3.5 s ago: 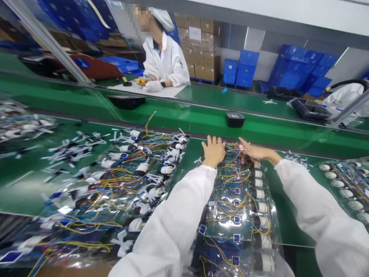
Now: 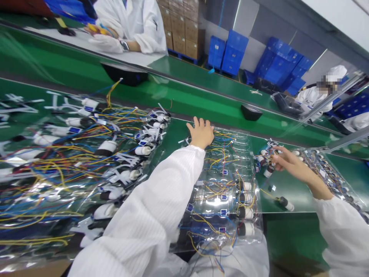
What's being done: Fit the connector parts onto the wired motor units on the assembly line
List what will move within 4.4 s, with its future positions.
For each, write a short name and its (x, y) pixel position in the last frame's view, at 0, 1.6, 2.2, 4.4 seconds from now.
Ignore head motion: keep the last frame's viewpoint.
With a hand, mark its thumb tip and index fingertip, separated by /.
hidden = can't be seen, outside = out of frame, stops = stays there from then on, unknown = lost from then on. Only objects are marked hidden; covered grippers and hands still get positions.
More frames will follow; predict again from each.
right hand: (273, 156)/(273, 149) (297, 191)/(290, 189) (226, 195)/(217, 181) unknown

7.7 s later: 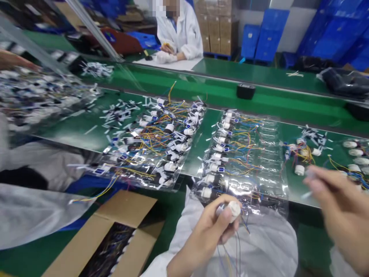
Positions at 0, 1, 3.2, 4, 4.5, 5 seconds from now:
wired white motor unit: (232, 210) (230, 216) (240, 228) (243, 225) (245, 226) (241, 222)
black connector with white strips: (310, 177) (239, 216) hidden hidden hidden hidden
left hand: (230, 206)/(240, 210) (225, 197)/(226, 218) (251, 232)/(249, 234) (254, 224)/(252, 221) (242, 220)/(259, 225) (245, 220)/(252, 220)
right hand: (314, 184)/(311, 171) (237, 216)/(233, 219) (275, 240)/(277, 237) (261, 228)/(257, 224) (264, 226)/(255, 226) (260, 223)/(254, 222)

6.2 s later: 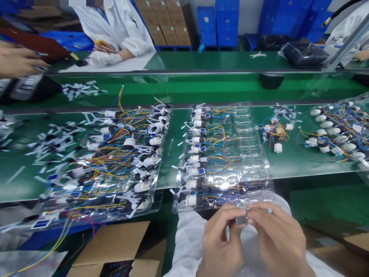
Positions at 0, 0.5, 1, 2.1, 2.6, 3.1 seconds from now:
wired white motor unit: (240, 221) (253, 225) (276, 182) (239, 107) (241, 104) (241, 104)
left hand: (238, 218)/(248, 218) (253, 227)/(260, 229) (209, 210)/(227, 215) (220, 84)/(217, 85) (222, 141)/(224, 128) unknown
right hand: (265, 216)/(248, 223) (261, 222)/(264, 237) (308, 165)/(300, 181) (238, 100)/(241, 96) (257, 101)/(259, 96) (292, 127)/(292, 125)

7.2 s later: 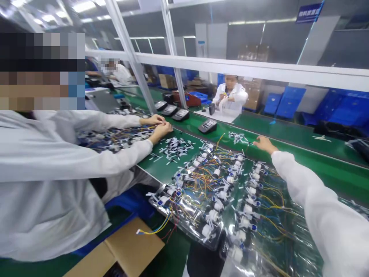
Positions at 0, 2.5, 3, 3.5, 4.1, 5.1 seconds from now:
bunch of black and white connectors: (240, 138) hidden (366, 218) (366, 214) stops

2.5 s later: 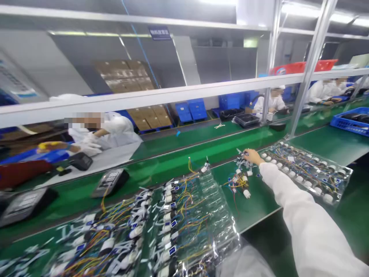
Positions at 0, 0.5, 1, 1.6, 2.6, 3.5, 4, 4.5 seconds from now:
black connector with white strips: hidden hidden hidden (249, 138) outside outside outside outside

